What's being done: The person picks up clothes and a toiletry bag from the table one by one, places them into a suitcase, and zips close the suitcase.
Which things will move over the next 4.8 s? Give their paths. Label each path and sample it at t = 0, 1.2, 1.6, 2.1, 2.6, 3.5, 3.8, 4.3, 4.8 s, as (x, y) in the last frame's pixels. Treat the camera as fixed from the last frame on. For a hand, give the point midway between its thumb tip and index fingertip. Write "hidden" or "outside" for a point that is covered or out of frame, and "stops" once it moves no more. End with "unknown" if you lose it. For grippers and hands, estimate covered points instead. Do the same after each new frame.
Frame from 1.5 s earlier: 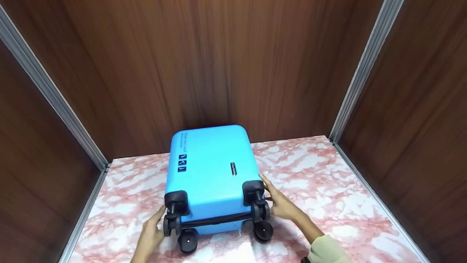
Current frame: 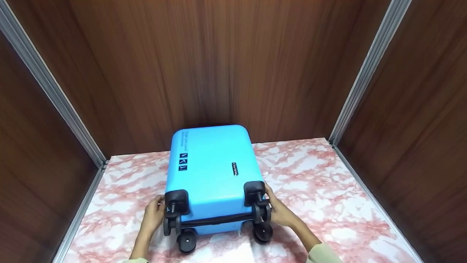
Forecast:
left hand: (171, 197) (171, 220) (175, 223) (174, 227) (179, 232) (183, 235) (187, 236) (193, 233) (194, 233)

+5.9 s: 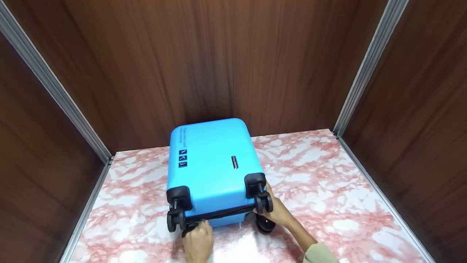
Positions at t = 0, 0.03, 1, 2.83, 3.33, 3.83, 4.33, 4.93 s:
blue hard-shell suitcase: (214, 174) (214, 174) (214, 174) (214, 173) (214, 174) (220, 175) (226, 178) (223, 179)
left hand: (208, 224) (209, 224) (241, 218) (170, 227) (180, 190) (174, 185) (178, 179) (229, 201)
right hand: (263, 193) (263, 193) (265, 194) (269, 161) (261, 160) (266, 174) (272, 178) (273, 130)

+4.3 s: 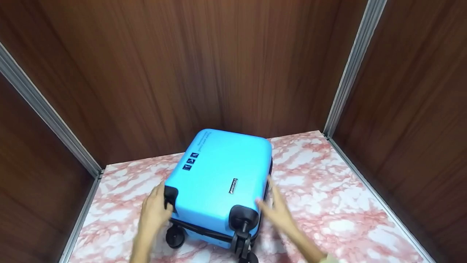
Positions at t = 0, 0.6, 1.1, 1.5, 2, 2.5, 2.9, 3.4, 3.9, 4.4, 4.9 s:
blue hard-shell suitcase: (220, 186) (217, 187) (222, 185) (236, 183) (242, 181) stops
left hand: (171, 190) (224, 209) (223, 207) (209, 197) (194, 185) (204, 198) (194, 202) (195, 223) (201, 225) (202, 226) (207, 231)
right hand: (266, 184) (264, 135) (272, 142) (293, 155) (298, 174) (288, 183) stops

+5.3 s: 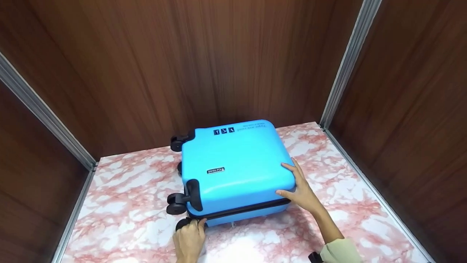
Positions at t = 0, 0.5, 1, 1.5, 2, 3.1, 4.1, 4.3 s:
left hand: (205, 221) (233, 221) (247, 219) (260, 216) (271, 214) (296, 212) (248, 207) (215, 196)

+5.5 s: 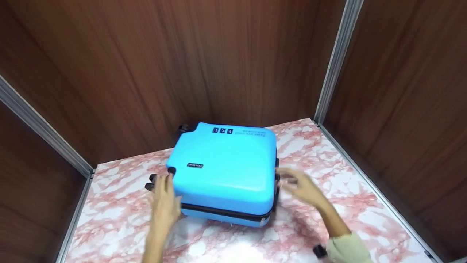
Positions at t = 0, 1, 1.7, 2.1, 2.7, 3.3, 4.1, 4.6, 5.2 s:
blue hard-shell suitcase: (223, 174) (223, 176) (232, 174) (231, 172) (227, 167) (225, 164) stops
left hand: (182, 183) (222, 189) (216, 196) (213, 195) (202, 188) (199, 184) (189, 200) (191, 205) (195, 208)
right hand: (279, 173) (272, 137) (279, 167) (276, 171) (268, 171) (267, 166) stops

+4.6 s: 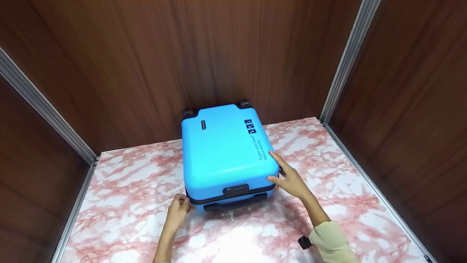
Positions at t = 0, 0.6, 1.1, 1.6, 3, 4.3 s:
left hand: (193, 197) (196, 201) (200, 201) (203, 206) (227, 205) (274, 196)

